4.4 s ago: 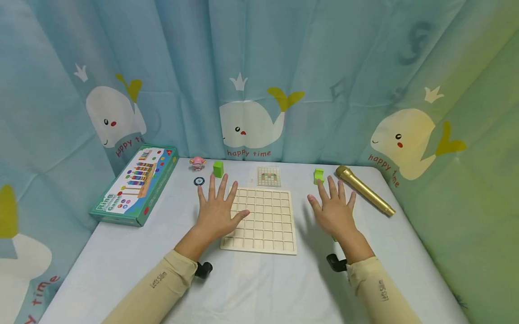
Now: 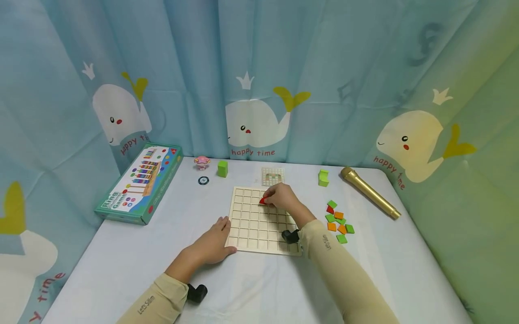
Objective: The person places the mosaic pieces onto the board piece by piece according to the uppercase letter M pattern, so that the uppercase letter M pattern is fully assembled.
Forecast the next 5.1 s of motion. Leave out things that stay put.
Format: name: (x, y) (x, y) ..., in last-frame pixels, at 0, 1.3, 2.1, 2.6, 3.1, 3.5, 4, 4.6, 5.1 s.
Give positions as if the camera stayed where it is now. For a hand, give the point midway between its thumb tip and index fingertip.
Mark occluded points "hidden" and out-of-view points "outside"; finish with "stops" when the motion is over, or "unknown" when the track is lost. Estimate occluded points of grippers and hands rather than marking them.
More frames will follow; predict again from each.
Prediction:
red quarter-circle mosaic piece: (263, 202) (246, 208) stops
green square mosaic piece: (332, 204) (332, 204) (332, 204) (332, 204) hidden hidden hidden (331, 204) (322, 198)
right hand: (274, 200) (256, 207) (265, 202) (291, 199) (314, 198) (326, 199) (338, 200) (340, 202) (332, 197)

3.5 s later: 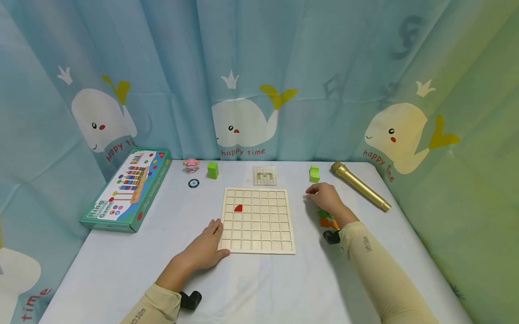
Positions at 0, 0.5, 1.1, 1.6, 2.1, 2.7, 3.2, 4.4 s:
green square mosaic piece: hidden hidden (323, 200) (314, 194) (295, 195) (269, 199) (252, 204) (247, 208)
right hand: (317, 195) (329, 196) (332, 198) (323, 193) (304, 193) (278, 195) (261, 200) (261, 203)

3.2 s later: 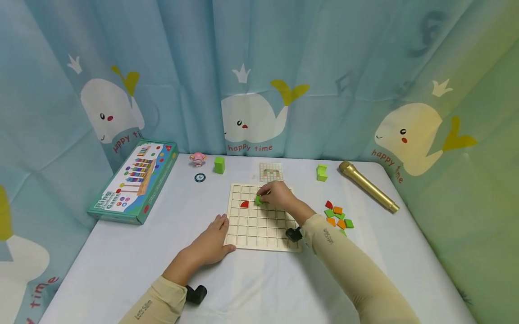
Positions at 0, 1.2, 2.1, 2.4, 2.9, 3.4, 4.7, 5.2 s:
orange square mosaic piece: (337, 210) (337, 210) hidden hidden hidden (337, 210) (306, 198) (285, 202)
right hand: (268, 197) (268, 201) (313, 199) (325, 200) (341, 204) (346, 209) (316, 198) (295, 200)

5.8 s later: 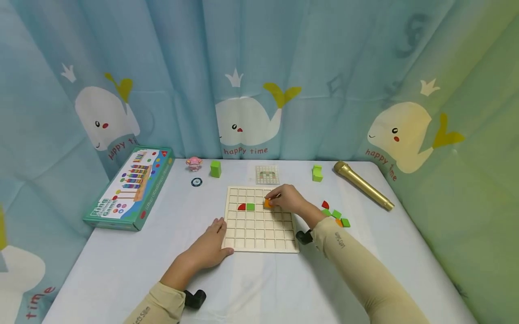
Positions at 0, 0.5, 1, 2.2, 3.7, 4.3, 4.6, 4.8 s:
right hand: (277, 201) (269, 203) (267, 206) (289, 200) (333, 203) (340, 207) (344, 212) (345, 214)

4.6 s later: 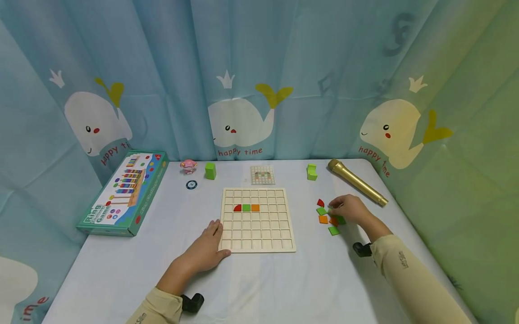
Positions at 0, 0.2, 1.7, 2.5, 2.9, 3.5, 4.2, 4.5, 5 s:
green square mosaic piece: (332, 212) (332, 213) (321, 205) (299, 198) (286, 199) (273, 201) (265, 205) stops
right hand: (339, 210) (339, 211) (331, 203) (310, 196) (296, 195) (283, 198) (274, 204) stops

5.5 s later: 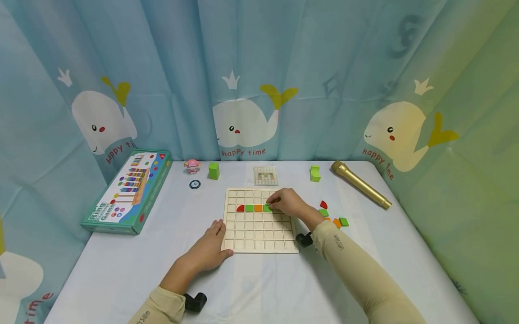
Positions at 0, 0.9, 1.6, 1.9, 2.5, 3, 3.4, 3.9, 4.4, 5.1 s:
red quarter-circle mosaic piece: (324, 204) (324, 204) (324, 204) (324, 204) (323, 205) (323, 204) (322, 204) (321, 204) (318, 204) (310, 201)
right hand: (278, 205) (306, 198) (324, 198) (329, 200) (331, 205) (331, 205) (331, 206) (331, 204) (327, 202) (319, 199)

